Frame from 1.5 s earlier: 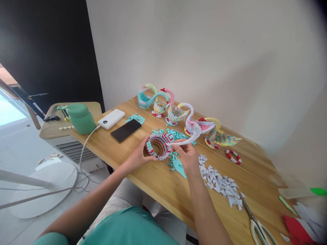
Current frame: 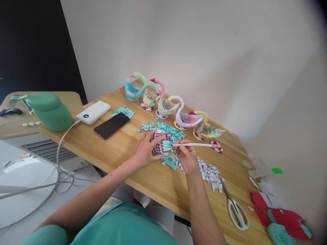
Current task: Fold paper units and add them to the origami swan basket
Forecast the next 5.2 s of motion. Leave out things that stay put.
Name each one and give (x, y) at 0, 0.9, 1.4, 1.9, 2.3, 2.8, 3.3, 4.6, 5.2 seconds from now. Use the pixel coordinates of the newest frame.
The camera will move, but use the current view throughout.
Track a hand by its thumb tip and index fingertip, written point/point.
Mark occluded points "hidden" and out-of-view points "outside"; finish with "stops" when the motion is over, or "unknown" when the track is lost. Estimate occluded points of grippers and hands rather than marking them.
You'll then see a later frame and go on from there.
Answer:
red, teal and white striped origami swan basket: (162, 144) (161, 144) (158, 144) (156, 143) (155, 142) (154, 141) (155, 139) (155, 139) (155, 141)
left hand: (164, 155)/(165, 136) (164, 156)/(166, 137) (163, 155)/(162, 137) (158, 152)/(158, 137) (157, 151)/(157, 137) (157, 151)/(157, 137) (146, 147)/(147, 134) (139, 134)/(138, 135) (133, 142)/(133, 135)
right hand: (180, 145)/(180, 144) (178, 145)/(179, 142) (171, 143)/(173, 141) (163, 143)/(166, 138) (162, 143)/(166, 137) (160, 144)/(163, 135) (149, 152)/(149, 142) (143, 148)/(142, 143) (177, 145)/(175, 138)

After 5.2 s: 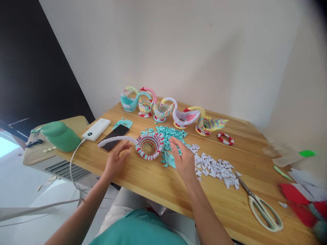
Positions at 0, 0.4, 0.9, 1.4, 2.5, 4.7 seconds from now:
red, teal and white striped origami swan basket: (149, 145) (150, 145) (164, 108) (175, 93) (181, 96) (191, 100)
left hand: (130, 150)/(131, 143) (143, 155)/(139, 142) (147, 106)/(156, 101) (159, 92)/(176, 94) (177, 99)/(163, 84) (181, 118)/(174, 86)
right hand: (170, 145)/(168, 138) (159, 153)/(163, 138) (189, 118)/(192, 104) (189, 111)/(207, 94) (192, 109)/(203, 93) unknown

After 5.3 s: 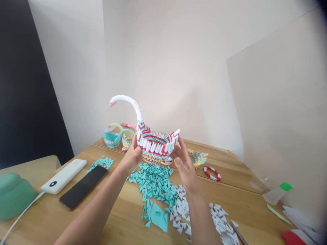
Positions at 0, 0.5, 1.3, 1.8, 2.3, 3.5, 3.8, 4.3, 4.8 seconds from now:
red, teal and white striped origami swan basket: (156, 146) (153, 162) (148, 190) (147, 188) (146, 186) (121, 200) (121, 204) (98, 224) (115, 210)
right hand: (175, 158)/(177, 137) (181, 150)/(178, 141) (156, 160)/(155, 161) (156, 159)/(155, 162) (154, 160)/(153, 162) (131, 199)/(138, 175) (134, 203)/(142, 179) (89, 205)/(88, 183) (86, 197)/(84, 205)

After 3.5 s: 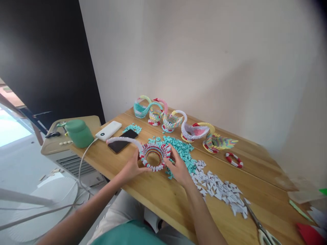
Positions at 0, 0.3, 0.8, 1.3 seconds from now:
red, teal and white striped origami swan basket: (154, 156) (154, 159) (148, 163) (156, 159)
left hand: (152, 168)/(143, 142) (143, 175)/(139, 151) (118, 145)/(124, 135) (126, 141)/(131, 142)
right hand: (164, 156)/(168, 142) (165, 160)/(170, 146) (138, 151)/(136, 136) (134, 146)/(132, 151)

